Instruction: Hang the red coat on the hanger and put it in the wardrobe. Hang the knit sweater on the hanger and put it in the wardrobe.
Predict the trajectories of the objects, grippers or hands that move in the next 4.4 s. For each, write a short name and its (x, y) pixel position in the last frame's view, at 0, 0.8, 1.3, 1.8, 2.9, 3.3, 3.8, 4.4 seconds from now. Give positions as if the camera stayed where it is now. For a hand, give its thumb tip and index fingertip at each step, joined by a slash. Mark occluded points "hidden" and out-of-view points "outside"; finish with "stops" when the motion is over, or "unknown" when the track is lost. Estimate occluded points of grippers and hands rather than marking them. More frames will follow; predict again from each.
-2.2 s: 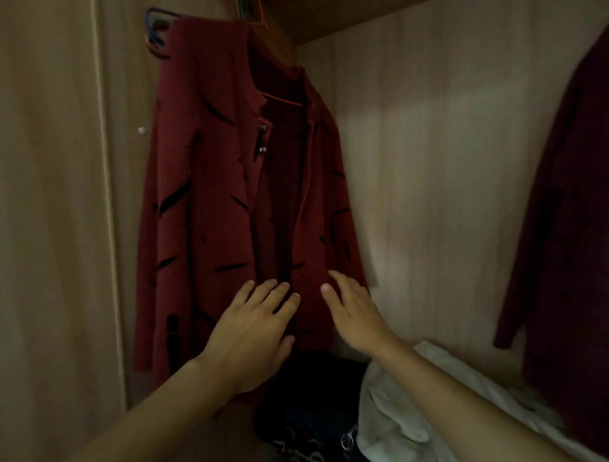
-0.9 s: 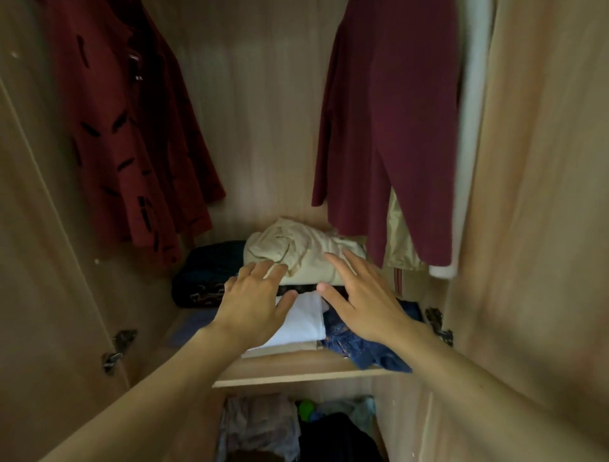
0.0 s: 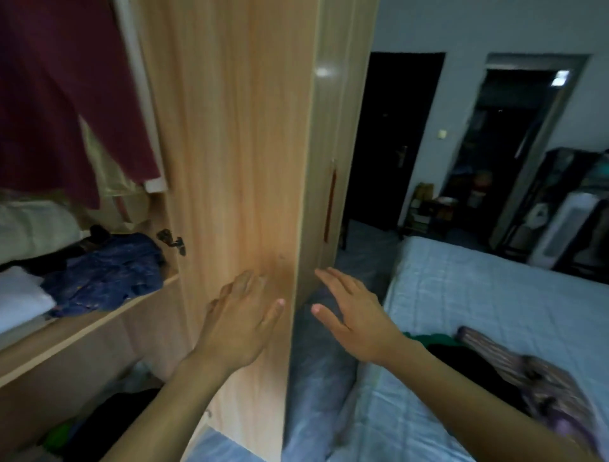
purple-trimmed knit sweater on pink hanger: (538, 381) (538, 381) (538, 381) (538, 381) (538, 381) (538, 381) (566, 451) (596, 433)
left hand: (283, 298)/(267, 275) outside outside outside/(585, 373) (607, 435)/(574, 419) (582, 461)/(554, 431) outside/(542, 443) (566, 429)/(557, 419)
right hand: (316, 304)/(318, 270) outside outside outside outside (606, 447)/(580, 422) (602, 452)/(577, 427) outside/(608, 402)

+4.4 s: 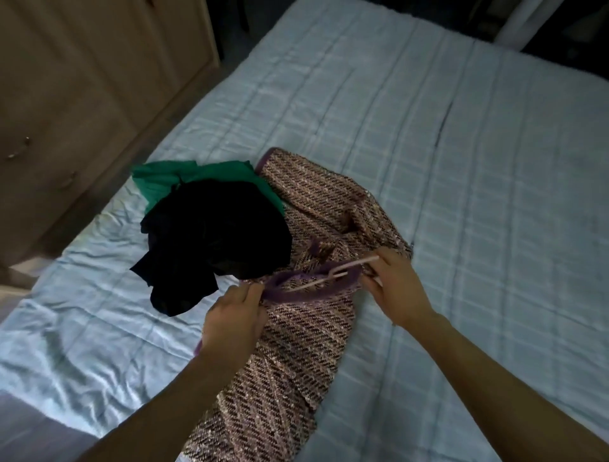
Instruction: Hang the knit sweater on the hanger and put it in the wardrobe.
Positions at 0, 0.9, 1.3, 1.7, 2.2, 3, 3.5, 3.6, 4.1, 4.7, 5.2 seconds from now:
purple-trimmed knit sweater on pink hanger: (304, 310) (277, 320) outside hidden hidden hidden outside outside hidden hidden hidden
left hand: (258, 310)/(258, 295) outside unknown
right hand: (362, 277)/(361, 264) (579, 334)/outside unknown

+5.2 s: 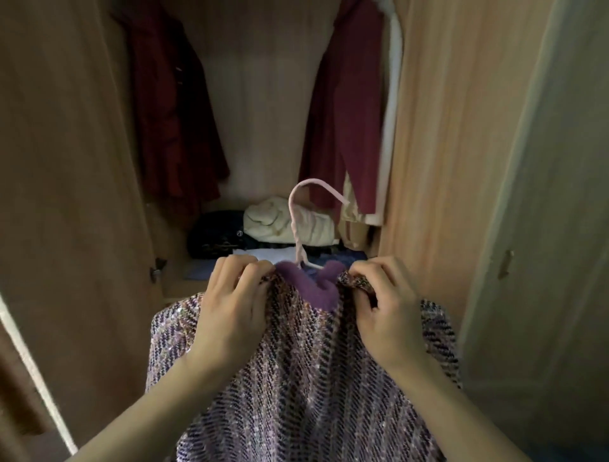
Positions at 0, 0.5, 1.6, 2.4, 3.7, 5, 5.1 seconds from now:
purple-trimmed knit sweater on pink hanger: (304, 376) (240, 279) (251, 171) (212, 114) (182, 55) (169, 82) (172, 107)
left hand: (263, 278)/(265, 268) (208, 207)/(211, 199) (222, 125)/(224, 119) (186, 67)/(191, 59) outside (171, 62)/(158, 30) (175, 86)/(163, 54)
right hand: (361, 289)/(351, 270) (288, 209)/(277, 193) (278, 131)/(277, 121) (236, 76)/(234, 66) (189, 0)/outside (177, 58)/(183, 40) (182, 72)/(185, 53)

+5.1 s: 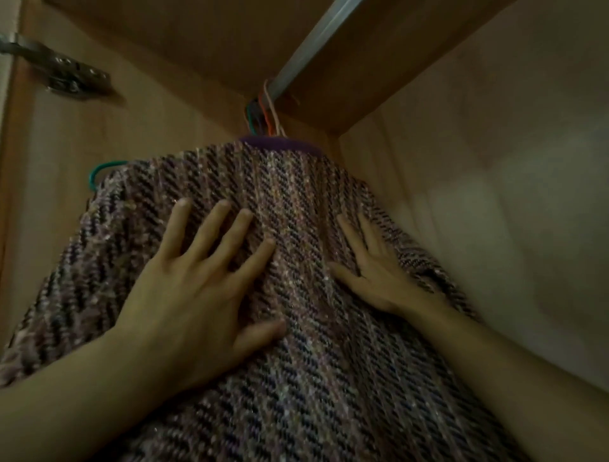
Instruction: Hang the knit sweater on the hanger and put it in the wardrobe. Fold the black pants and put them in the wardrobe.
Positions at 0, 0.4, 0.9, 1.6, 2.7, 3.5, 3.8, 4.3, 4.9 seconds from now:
left hand: (284, 322)/(263, 243) (247, 412)/(239, 309) outside/(231, 402) unknown
right hand: (330, 263)/(343, 215) (330, 364)/(345, 296) (409, 442)/(409, 351) unknown

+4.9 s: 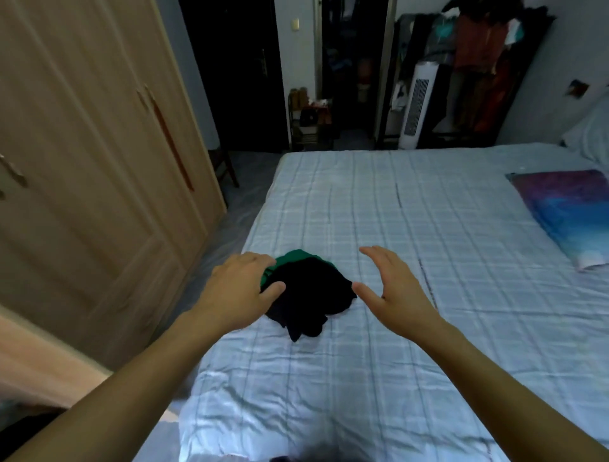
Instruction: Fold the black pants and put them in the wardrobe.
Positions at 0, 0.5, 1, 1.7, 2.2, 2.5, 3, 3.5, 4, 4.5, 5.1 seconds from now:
black pants: (306, 295) (306, 295) (306, 295) (306, 295) (301, 303) (304, 302) (307, 282) (315, 302) (307, 304) (305, 307) (310, 291)
left hand: (285, 283)/(275, 271) (274, 266)/(272, 256) (265, 279)/(264, 279) (273, 273)/(270, 269) (284, 280)/(282, 271) (282, 276)/(286, 278) (289, 259)/(289, 258) (291, 299)/(288, 282) (275, 289)/(273, 278) (292, 307)/(289, 293) (288, 275)/(290, 266)
right hand: (355, 281)/(362, 248) (317, 259)/(322, 237) (303, 262)/(308, 248) (293, 258)/(299, 254) (302, 280)/(298, 266) (314, 278)/(311, 279) (323, 256)/(320, 253) (358, 268)/(358, 264) (331, 279)/(333, 274) (303, 294)/(307, 279) (321, 268)/(320, 270)

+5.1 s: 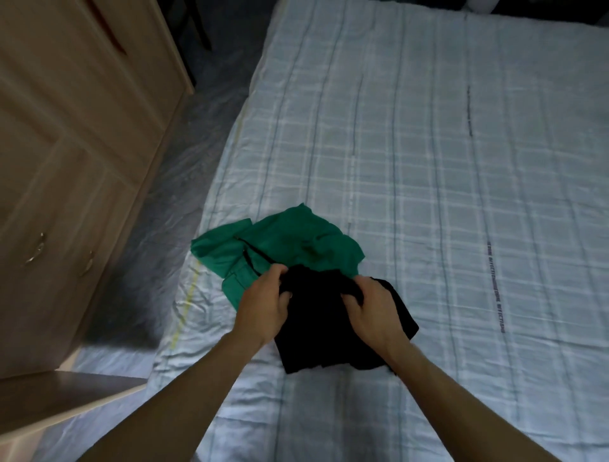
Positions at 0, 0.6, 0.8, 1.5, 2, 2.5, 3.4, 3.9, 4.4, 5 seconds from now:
black pants: (322, 322) (362, 325) (417, 406) outside outside hidden hidden hidden hidden hidden
left hand: (285, 292)/(290, 275) (283, 237)/(288, 210) (270, 278)/(269, 232) outside/(419, 414) outside unknown
right hand: (348, 292)/(347, 295) (446, 252)/(436, 259) (547, 240)/(523, 242) unknown

